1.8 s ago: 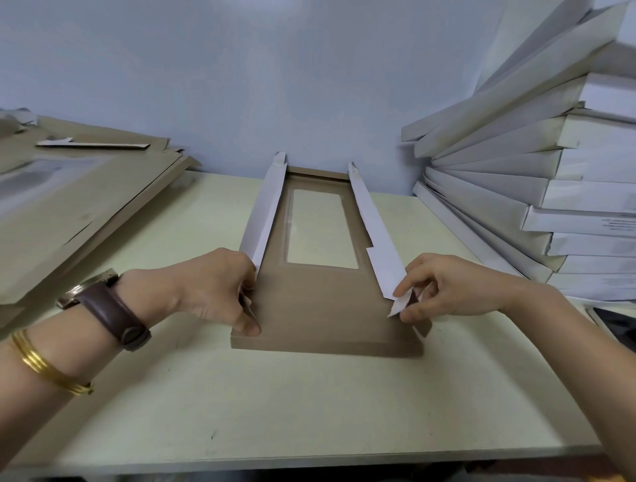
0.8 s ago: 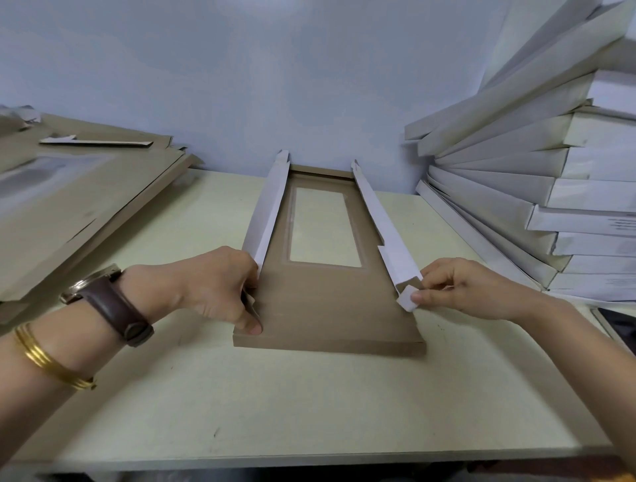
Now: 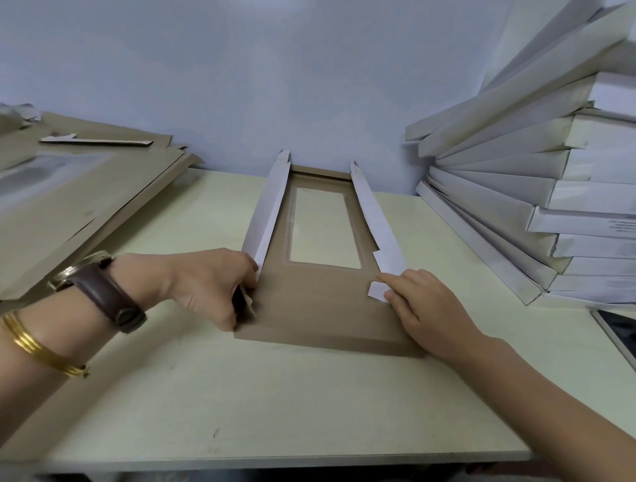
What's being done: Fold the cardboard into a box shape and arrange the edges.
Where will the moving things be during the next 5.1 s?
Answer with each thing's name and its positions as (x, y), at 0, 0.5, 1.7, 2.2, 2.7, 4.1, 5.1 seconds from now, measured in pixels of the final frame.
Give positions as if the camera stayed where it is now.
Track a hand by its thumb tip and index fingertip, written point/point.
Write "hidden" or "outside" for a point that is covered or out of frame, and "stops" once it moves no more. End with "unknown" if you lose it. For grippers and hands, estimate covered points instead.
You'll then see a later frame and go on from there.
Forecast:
left hand: (231, 324)/(239, 309) (231, 293)/(249, 298) (244, 267)/(233, 281) (268, 273)/(264, 267) (261, 269)/(258, 270) (265, 268)/(258, 260) (267, 254)/(275, 254)
right hand: (388, 290)/(377, 278) (377, 305)/(378, 269) (371, 314)/(376, 272) (401, 298)/(378, 273) (408, 290)/(398, 294) (399, 276)/(406, 274) (399, 276)/(384, 271)

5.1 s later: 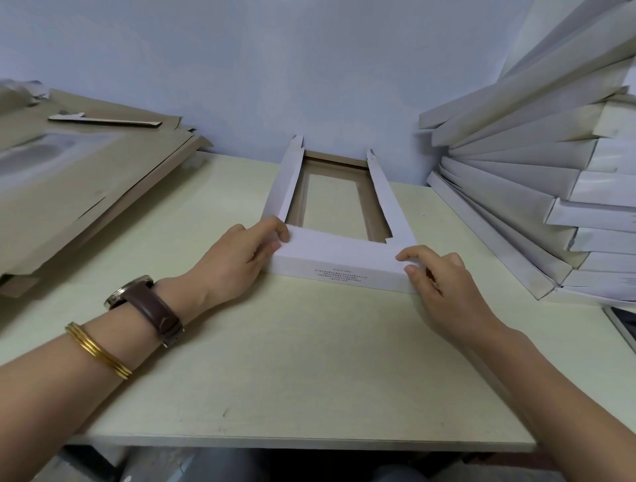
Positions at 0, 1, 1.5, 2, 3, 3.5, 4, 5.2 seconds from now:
white and brown cardboard box with window: (334, 220) (336, 222) (349, 222) (348, 222) stops
left hand: (277, 239)/(285, 239) (279, 258)/(276, 264) (338, 267)/(326, 269) (336, 267)/(328, 271) (283, 271)/(276, 269) (283, 265)/(272, 269) (300, 268)/(276, 279) (300, 268)/(282, 278)
right hand: (410, 265)/(395, 260) (404, 277)/(400, 284) (343, 264)/(344, 278) (377, 275)/(387, 290) (429, 285)/(428, 292) (424, 284)/(431, 295) (411, 267)/(423, 265) (428, 260)/(422, 272)

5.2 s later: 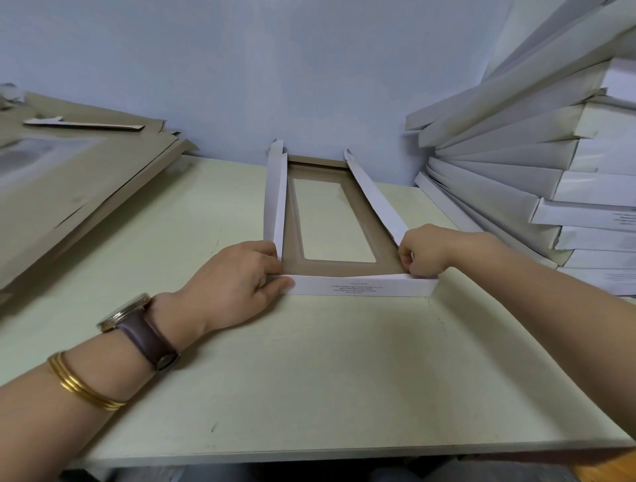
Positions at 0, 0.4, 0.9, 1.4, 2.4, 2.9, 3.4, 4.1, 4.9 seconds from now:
left hand: (289, 273)/(271, 284) (287, 273)/(268, 283) (287, 272)/(269, 284) (285, 274)/(265, 285) (284, 272)/(265, 283) (282, 271)/(263, 282) (283, 270)/(270, 278) (282, 270)/(269, 279) (278, 251)/(252, 279)
right hand: (417, 261)/(412, 273) (431, 266)/(414, 281) (416, 271)/(416, 273) (413, 272)/(413, 278) (419, 274)/(410, 275) (415, 273)/(404, 274) (416, 289)/(412, 275) (423, 278)/(408, 287) (396, 292)/(405, 297)

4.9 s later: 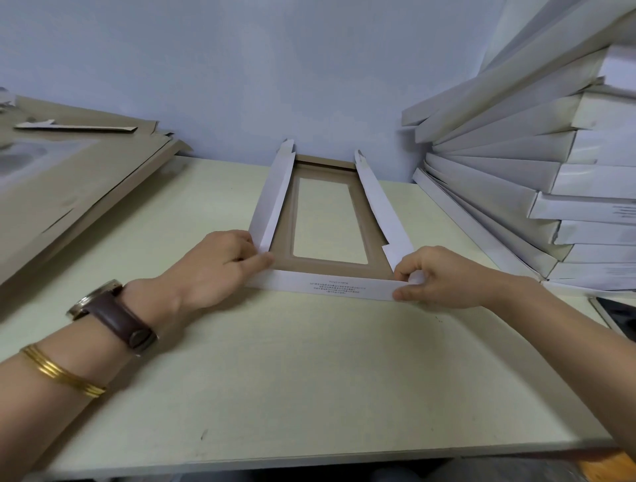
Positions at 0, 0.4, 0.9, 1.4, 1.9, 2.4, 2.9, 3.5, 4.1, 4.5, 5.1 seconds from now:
white and brown cardboard box with window: (329, 227) (328, 226) (327, 226) (328, 226) (328, 226) (328, 227) (328, 227) (311, 225) (297, 235) (298, 233) (318, 230)
left hand: (271, 251)/(245, 280) (265, 259)/(261, 257) (261, 254)/(262, 246) (266, 246)/(264, 240) (248, 254)/(256, 261) (257, 267)/(259, 264) (292, 280)/(261, 276) (338, 275)/(345, 286) (225, 296)/(228, 296) (165, 269)/(181, 269) (239, 239)/(261, 218)
right hand: (392, 291)/(402, 296) (391, 288)/(392, 294) (389, 289)/(385, 295) (390, 287)/(385, 292) (390, 288)/(387, 293) (390, 289)/(390, 295) (392, 290)/(401, 297) (380, 266)/(374, 284) (380, 249)/(368, 246) (398, 248)/(405, 254) (369, 272)/(387, 279)

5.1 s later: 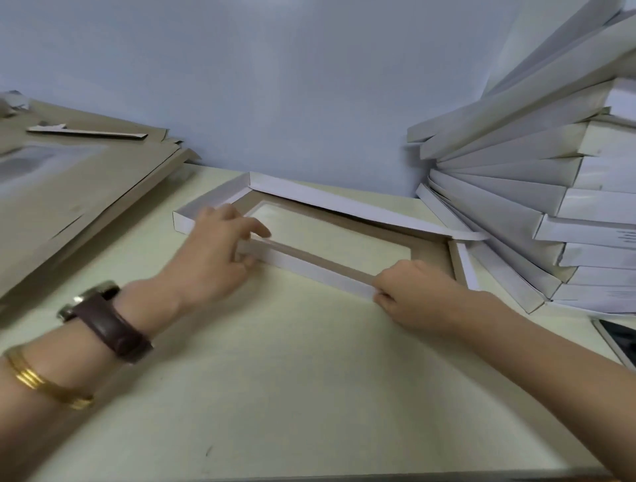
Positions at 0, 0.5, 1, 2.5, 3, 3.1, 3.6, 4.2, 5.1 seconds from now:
white and brown cardboard box with window: (326, 244) (352, 260) (352, 252) (330, 242) (331, 242) (332, 242) (331, 242) (332, 247) (333, 249)
left hand: (247, 251)/(270, 230) (293, 272)/(309, 274) (306, 295)/(292, 268) (259, 259)/(263, 259) (250, 279)/(267, 276) (261, 287)/(266, 284) (262, 289)/(258, 291) (258, 332)/(256, 282) (257, 339)/(261, 304)
right hand: (375, 287)/(393, 296) (308, 281)/(315, 286) (294, 262)/(293, 266) (399, 302)/(392, 286) (425, 309)/(394, 300) (422, 311)/(396, 312) (402, 298)/(426, 322) (411, 348)/(390, 308) (441, 351)/(407, 312)

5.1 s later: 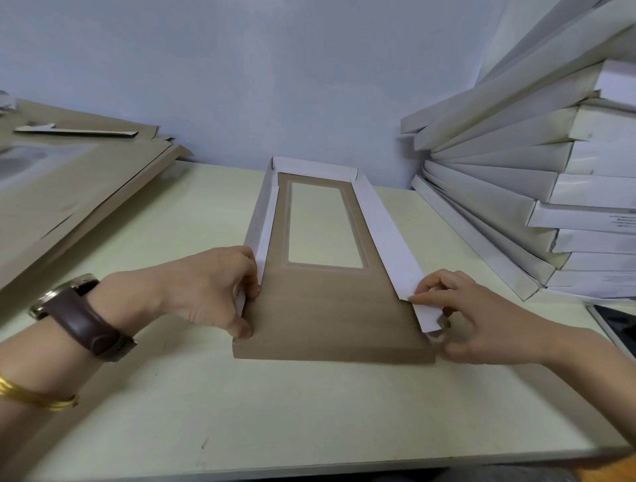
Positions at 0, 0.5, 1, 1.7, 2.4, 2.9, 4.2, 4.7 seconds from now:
right hand: (435, 340)/(401, 302) (459, 321)/(416, 310) (438, 322)/(418, 312) (450, 302)/(421, 303) (438, 292)/(423, 300) (424, 283)/(424, 297) (421, 287)/(416, 292) (401, 283)/(397, 286)

